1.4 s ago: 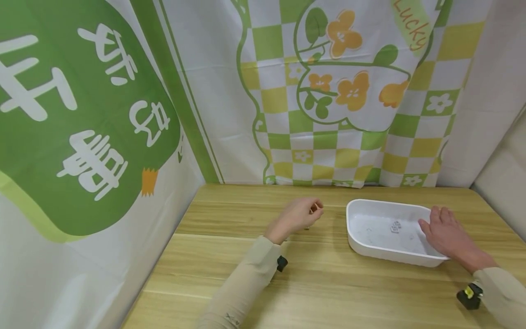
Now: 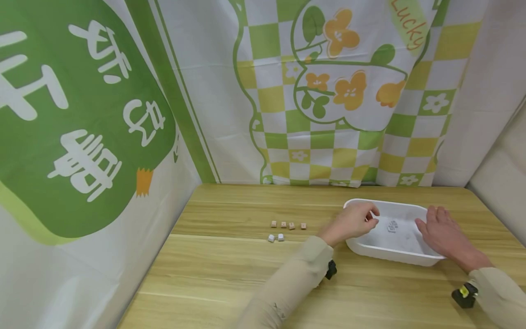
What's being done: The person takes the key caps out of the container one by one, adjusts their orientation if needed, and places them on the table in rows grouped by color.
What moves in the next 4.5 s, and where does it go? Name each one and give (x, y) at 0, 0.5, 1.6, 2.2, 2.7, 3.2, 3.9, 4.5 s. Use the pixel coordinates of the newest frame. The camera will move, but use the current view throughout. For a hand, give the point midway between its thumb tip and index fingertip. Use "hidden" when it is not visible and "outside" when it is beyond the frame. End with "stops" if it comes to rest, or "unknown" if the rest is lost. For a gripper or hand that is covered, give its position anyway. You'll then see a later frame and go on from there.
white key cap: (390, 228) (390, 228) (390, 228) (390, 226) (390, 225) (388, 223) (372, 216) (354, 215)
left hand: (368, 217) (381, 219) (382, 230) (377, 232) (381, 226) (380, 222) (364, 218) (347, 217)

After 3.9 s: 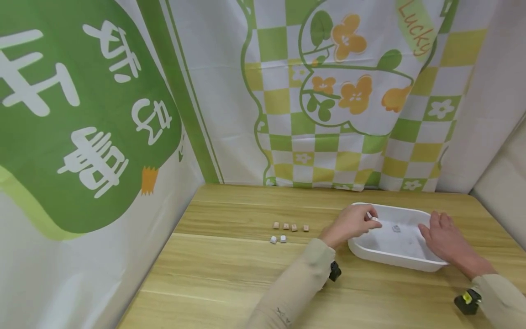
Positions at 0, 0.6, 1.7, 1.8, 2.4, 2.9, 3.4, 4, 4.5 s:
white key cap: (376, 219) (358, 218) (320, 225) (318, 226) (304, 232) (299, 238) stops
left hand: (368, 221) (351, 220) (314, 227) (312, 227) (297, 233) (292, 239) (291, 241) (291, 232) (311, 220)

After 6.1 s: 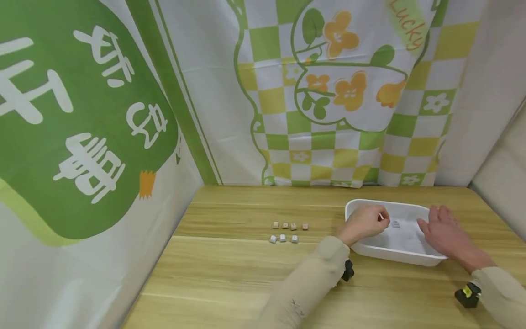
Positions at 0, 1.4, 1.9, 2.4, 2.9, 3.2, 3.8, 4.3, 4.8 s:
white key cap: (395, 224) hidden hidden hidden (399, 220) (398, 218) (392, 215) (383, 216) (370, 209)
left hand: (377, 219) (386, 222) (387, 229) (383, 228) (390, 220) (389, 217) (385, 214) (373, 215) (362, 210)

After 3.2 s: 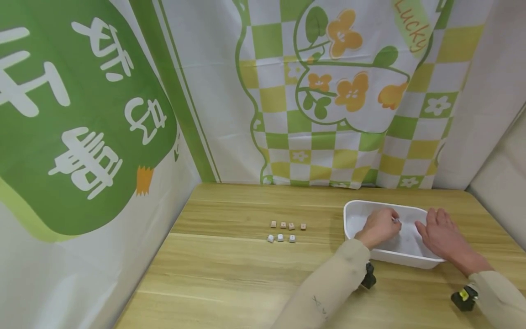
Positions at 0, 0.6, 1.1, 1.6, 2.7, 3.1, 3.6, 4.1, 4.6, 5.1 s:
white key cap: (396, 220) (391, 217) (382, 217) (370, 210) (331, 213) (319, 220) (309, 231) (303, 237) stops
left hand: (388, 218) (384, 215) (372, 216) (361, 211) (323, 214) (310, 221) (299, 230) (294, 236) (296, 237) (295, 225)

